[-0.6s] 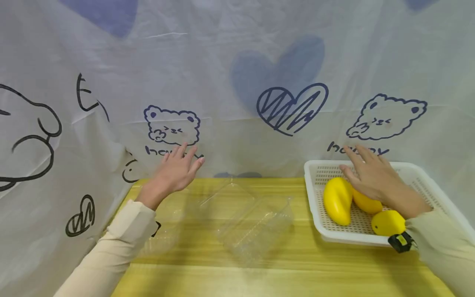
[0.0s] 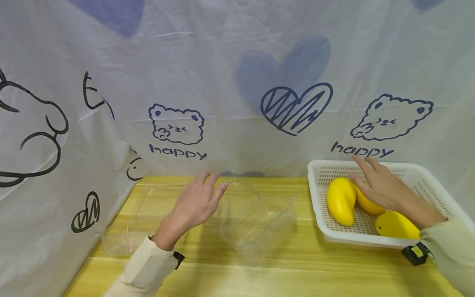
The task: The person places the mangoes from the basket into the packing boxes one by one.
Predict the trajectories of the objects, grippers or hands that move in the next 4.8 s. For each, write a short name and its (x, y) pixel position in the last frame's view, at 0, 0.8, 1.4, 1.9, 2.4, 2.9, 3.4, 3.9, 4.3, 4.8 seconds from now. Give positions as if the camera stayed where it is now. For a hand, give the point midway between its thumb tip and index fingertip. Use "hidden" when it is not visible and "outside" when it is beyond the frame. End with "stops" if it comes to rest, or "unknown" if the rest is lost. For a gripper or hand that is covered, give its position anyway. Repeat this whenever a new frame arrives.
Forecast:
clear plastic clamshell box: (252, 224) (252, 224) (266, 232) (266, 232) (261, 227) stops
left hand: (221, 178) (226, 233) (230, 233) (229, 237) (224, 225) (223, 219) stops
right hand: (343, 163) (340, 174) (335, 176) (334, 177) (331, 178) (331, 180) (330, 185) (326, 189) stops

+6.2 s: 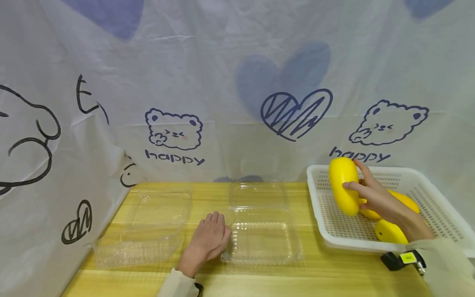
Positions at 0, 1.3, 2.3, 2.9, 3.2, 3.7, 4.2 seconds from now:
large yellow mango: (344, 186) hidden (342, 182) (319, 187) (309, 191) (291, 197) (276, 210)

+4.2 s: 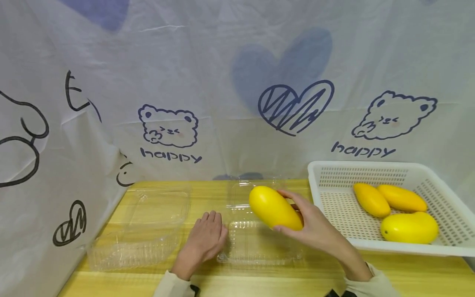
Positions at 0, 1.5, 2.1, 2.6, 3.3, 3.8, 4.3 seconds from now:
large yellow mango: (275, 210) (260, 242) (257, 246) stops
right hand: (272, 205) (257, 234) (254, 236) (253, 236) (257, 230) (273, 215) (299, 198)

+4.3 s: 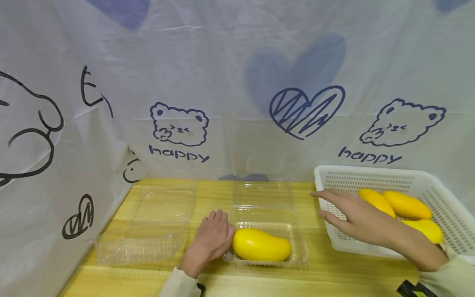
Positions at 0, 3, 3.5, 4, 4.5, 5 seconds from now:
small orange-yellow mango: (377, 202) hidden (376, 202) (374, 195) (370, 190) (362, 187)

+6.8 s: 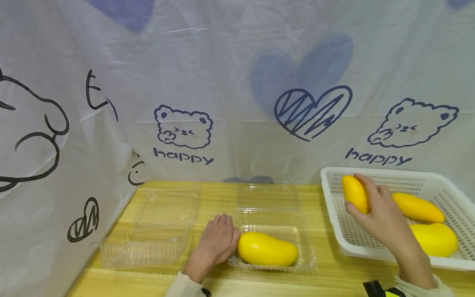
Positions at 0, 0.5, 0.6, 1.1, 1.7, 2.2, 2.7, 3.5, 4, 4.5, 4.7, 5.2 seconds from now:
small orange-yellow mango: (355, 196) (347, 196) (346, 196) (338, 199) (326, 203) (315, 205) (304, 209) (288, 223) (282, 228) (279, 230) stops
right hand: (342, 186) (338, 187) (338, 187) (329, 188) (316, 194) (306, 199) (295, 202) (281, 217) (276, 222) stops

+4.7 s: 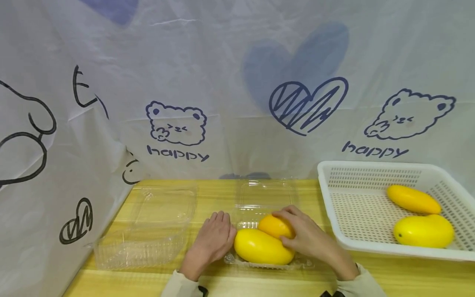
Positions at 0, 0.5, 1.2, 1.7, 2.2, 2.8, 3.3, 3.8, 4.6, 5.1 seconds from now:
large yellow mango: (264, 247) (264, 247) (264, 247) (264, 247) (264, 247) (264, 247) (264, 247) (264, 247) (258, 229) (259, 218)
small orange-yellow mango: (278, 228) (276, 227) (274, 226) (274, 226) (274, 226) (274, 226) (274, 226) (274, 226) (270, 211) (269, 202)
clear plastic clamshell box: (268, 230) (268, 230) (265, 229) (265, 230) (265, 229) (265, 227) (264, 221) (263, 219) (260, 215) (259, 207)
left hand: (228, 223) (228, 222) (226, 223) (226, 222) (226, 223) (226, 224) (226, 223) (225, 220) (225, 210) (228, 199)
right hand: (273, 221) (273, 220) (286, 196) (292, 192) (290, 195) (289, 193) (289, 188) (287, 183) (287, 181) (285, 186)

